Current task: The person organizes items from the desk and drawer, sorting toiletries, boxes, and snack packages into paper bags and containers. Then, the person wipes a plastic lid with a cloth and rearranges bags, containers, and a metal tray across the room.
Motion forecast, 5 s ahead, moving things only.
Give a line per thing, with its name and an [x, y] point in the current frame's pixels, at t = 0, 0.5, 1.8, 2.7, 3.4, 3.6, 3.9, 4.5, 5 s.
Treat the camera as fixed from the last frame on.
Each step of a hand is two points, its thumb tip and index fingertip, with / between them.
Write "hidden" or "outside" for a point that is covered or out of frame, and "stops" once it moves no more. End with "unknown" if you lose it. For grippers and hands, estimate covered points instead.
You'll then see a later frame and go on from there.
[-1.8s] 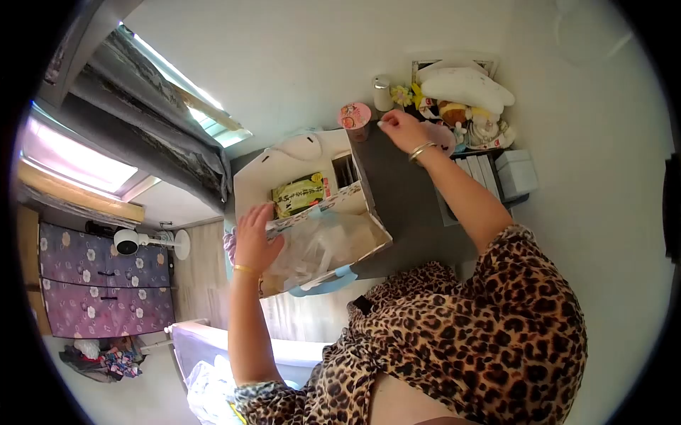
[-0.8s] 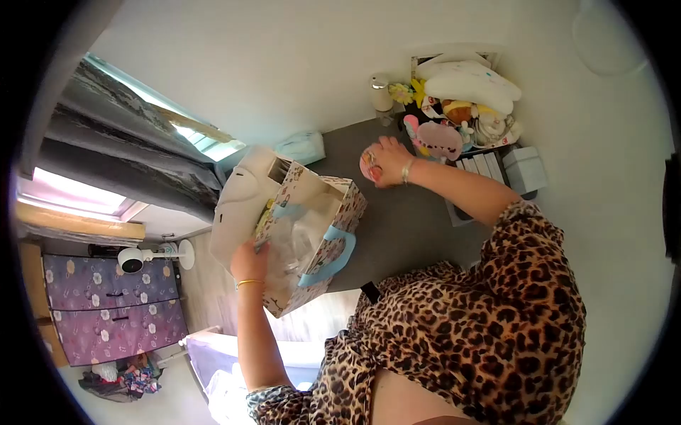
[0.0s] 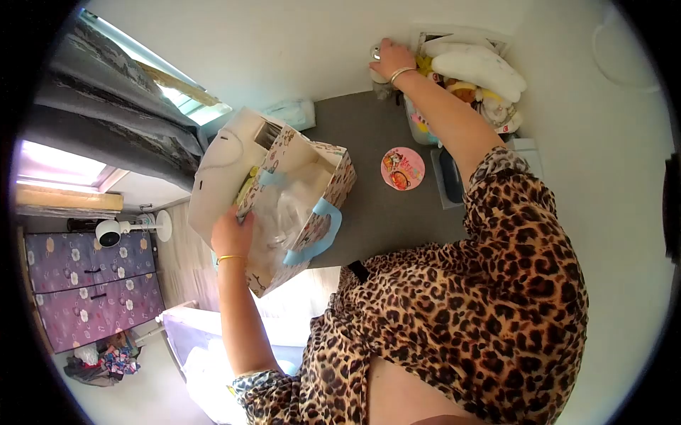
patterned gift bag with blue handles: [296, 207] [293, 203] [299, 221] [322, 138] [352, 132] stops
white paper bag: [229, 173] [227, 168] [251, 185] [242, 143] [275, 138] [281, 140] stops
white bottle with silver cap: [380, 67] [420, 93] hidden [456, 214] stops
pale blue tissue pack: [289, 115] [289, 115] hidden [479, 69] [464, 119] [477, 133] [413, 225] [299, 306] [228, 267]
left hand: [251, 213]/[239, 212] [251, 205]/[240, 200] [266, 233]/[263, 217] [287, 132]/[283, 130] [324, 130]/[305, 112] [233, 152]/[221, 140] [239, 202]/[237, 192] [268, 284]/[270, 211] [227, 274]/[231, 254]
right hand: [371, 65]/[386, 48] [433, 96]/[436, 57] [316, 131]/[310, 119] [505, 99]/[513, 99] [496, 153]/[509, 156] [494, 182]/[507, 174] [450, 184]/[435, 180] [410, 213]/[400, 204] [422, 195]/[417, 167]

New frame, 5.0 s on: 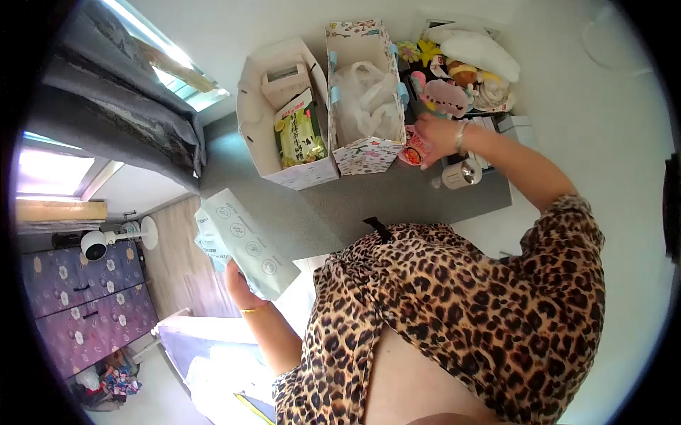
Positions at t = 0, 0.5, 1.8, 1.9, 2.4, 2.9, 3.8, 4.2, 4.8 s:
patterned gift bag with blue handles: [364, 100] [364, 100] [364, 100] [364, 100] [399, 76] [374, 64] [393, 70] [395, 67] [404, 72]
white paper bag: [287, 115] [287, 115] [282, 110] [271, 117] [323, 100] [309, 103] [311, 99] [304, 94] [307, 108]
pink instant noodle cup: [414, 147] [458, 60] [327, 97] stops
white bottle with silver cap: [459, 174] [459, 174] [459, 173] [460, 174] [441, 156] [377, 140] [416, 156] [388, 151] [426, 165]
pale blue tissue pack: [245, 244] [240, 273] [228, 145] [218, 150] [282, 109] [249, 73] [269, 94] [283, 55] [314, 57]
left hand: [238, 258]/[240, 235] [236, 284]/[235, 265] [244, 138]/[241, 122] [243, 131]/[240, 116] [299, 98]/[295, 81] [263, 62]/[260, 47] [259, 82]/[251, 66] [281, 54]/[274, 39] [308, 39]/[300, 25]
right hand: [427, 161]/[419, 136] [468, 86]/[460, 48] [443, 186]/[452, 168] [445, 189]/[453, 167] [425, 177]/[430, 153] [381, 172]/[378, 138] [430, 178]/[427, 144] [413, 167]/[409, 134] [443, 183]/[440, 149]

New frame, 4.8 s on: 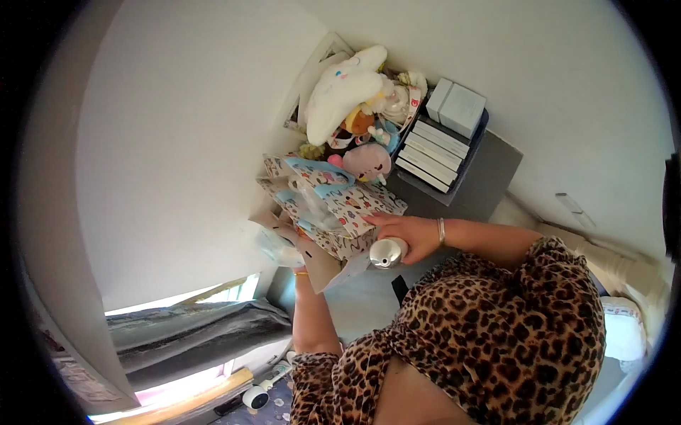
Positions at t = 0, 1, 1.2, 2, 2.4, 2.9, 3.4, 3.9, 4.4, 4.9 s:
patterned gift bag with blue handles: [328, 205] [354, 188] stops
white paper bag: [309, 255] [338, 229] stops
white bottle with silver cap: [387, 253] [271, 261] [297, 243] [312, 215] stops
pale blue tissue pack: [277, 248] [335, 314] [350, 320] [343, 249] [523, 82] stops
metal compartment tray: hidden hidden hidden hidden hidden [364, 351] [364, 351] [364, 351] [363, 351] [395, 343]
left hand: [270, 229]/[261, 219] [328, 322]/[331, 312] [343, 329]/[343, 321] [340, 259]/[326, 253] [353, 316]/[338, 313] [407, 329]/[402, 323] [374, 337]/[373, 332] [352, 330]/[354, 326] [356, 343]/[357, 339] [392, 343]/[393, 339]
right hand: [403, 260]/[381, 244] [272, 284]/[266, 262] [299, 259]/[298, 245] [286, 264]/[290, 261] [338, 323]/[346, 325] [380, 298]/[378, 295] [336, 323]/[340, 320] [319, 309]/[323, 308] [339, 303]/[343, 301] [344, 334]/[339, 329]

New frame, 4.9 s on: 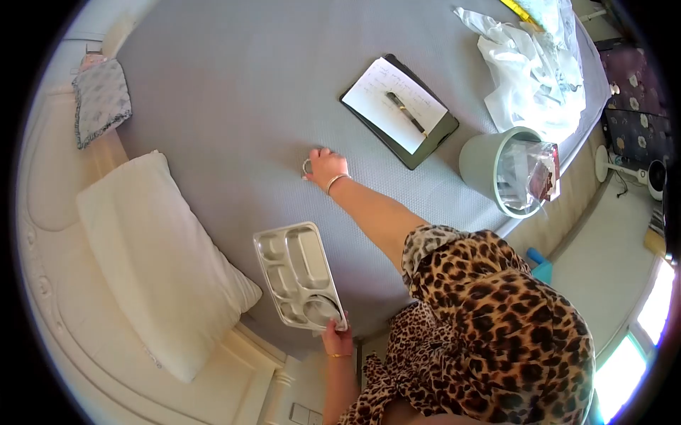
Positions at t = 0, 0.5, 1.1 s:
metal compartment tray: [299, 276] [339, 253] [533, 283]
small silver ring bangle: [310, 167] [482, 240] [549, 377]
left hand: [332, 320]/[333, 311] [368, 326]/[363, 312] [530, 360]/[527, 351]
right hand: [307, 173]/[318, 158] [500, 234]/[495, 235] [557, 391]/[556, 386]

